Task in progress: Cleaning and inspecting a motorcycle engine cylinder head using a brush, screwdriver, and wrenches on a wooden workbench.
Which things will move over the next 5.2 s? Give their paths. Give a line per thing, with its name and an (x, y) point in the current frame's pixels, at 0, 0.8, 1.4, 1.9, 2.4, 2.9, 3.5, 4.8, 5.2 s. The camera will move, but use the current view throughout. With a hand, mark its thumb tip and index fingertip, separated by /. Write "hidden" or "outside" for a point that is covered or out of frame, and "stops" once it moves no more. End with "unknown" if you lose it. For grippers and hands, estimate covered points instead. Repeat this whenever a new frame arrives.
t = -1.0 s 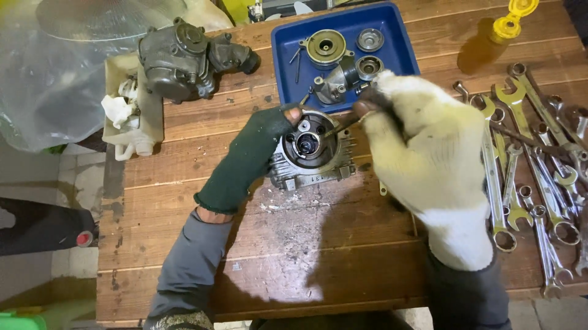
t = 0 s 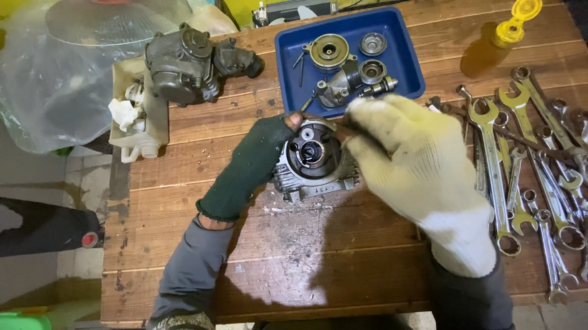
metal engine cylinder head: (315, 159) (314, 171) (314, 171) (314, 171) (314, 171) (314, 171) (314, 171) (332, 195) (338, 208)
dark-handled screwdriver: (349, 127) (337, 120) (340, 126) (341, 126) (339, 128) (339, 129) (339, 129) (367, 246) (373, 281)
left hand: (301, 114)/(321, 126) (315, 132)/(334, 119) (331, 138)/(341, 130) (321, 132)/(339, 130) (328, 139)/(343, 132) (332, 142)/(343, 141) (327, 144)/(342, 137) (339, 198)/(337, 157) (325, 219)/(340, 191)
right hand: (349, 134)/(346, 109) (373, 145)/(333, 130) (336, 138)/(345, 115) (346, 137)/(349, 110) (342, 140)/(347, 116) (332, 145)/(351, 125) (334, 150)/(349, 130) (355, 259)/(369, 223) (372, 303)/(394, 280)

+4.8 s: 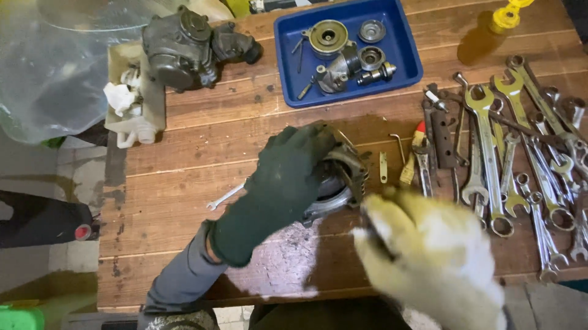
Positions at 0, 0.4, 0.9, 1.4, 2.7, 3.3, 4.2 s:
metal engine cylinder head: (334, 176) (341, 186) (341, 191) (343, 193) (339, 194) (328, 185) (328, 185)
dark-handled screwdriver: (369, 225) (373, 262) (366, 268) (366, 274) (359, 287) (346, 273) (348, 261)
short steel rocker shaft: hidden hidden hidden hidden (343, 228) (318, 225) (305, 213)
left hand: (341, 179)/(339, 139) (328, 198)/(343, 171) (320, 219)/(343, 183) (318, 219)/(342, 187) (328, 224)/(331, 192) (310, 232)/(313, 214) (296, 215)/(300, 201)
right hand: (357, 237)/(371, 202) (372, 283)/(394, 260) (370, 289)/(379, 267) (369, 297)/(376, 273) (365, 322)/(352, 308) (359, 312)/(360, 273) (368, 275)/(356, 271)

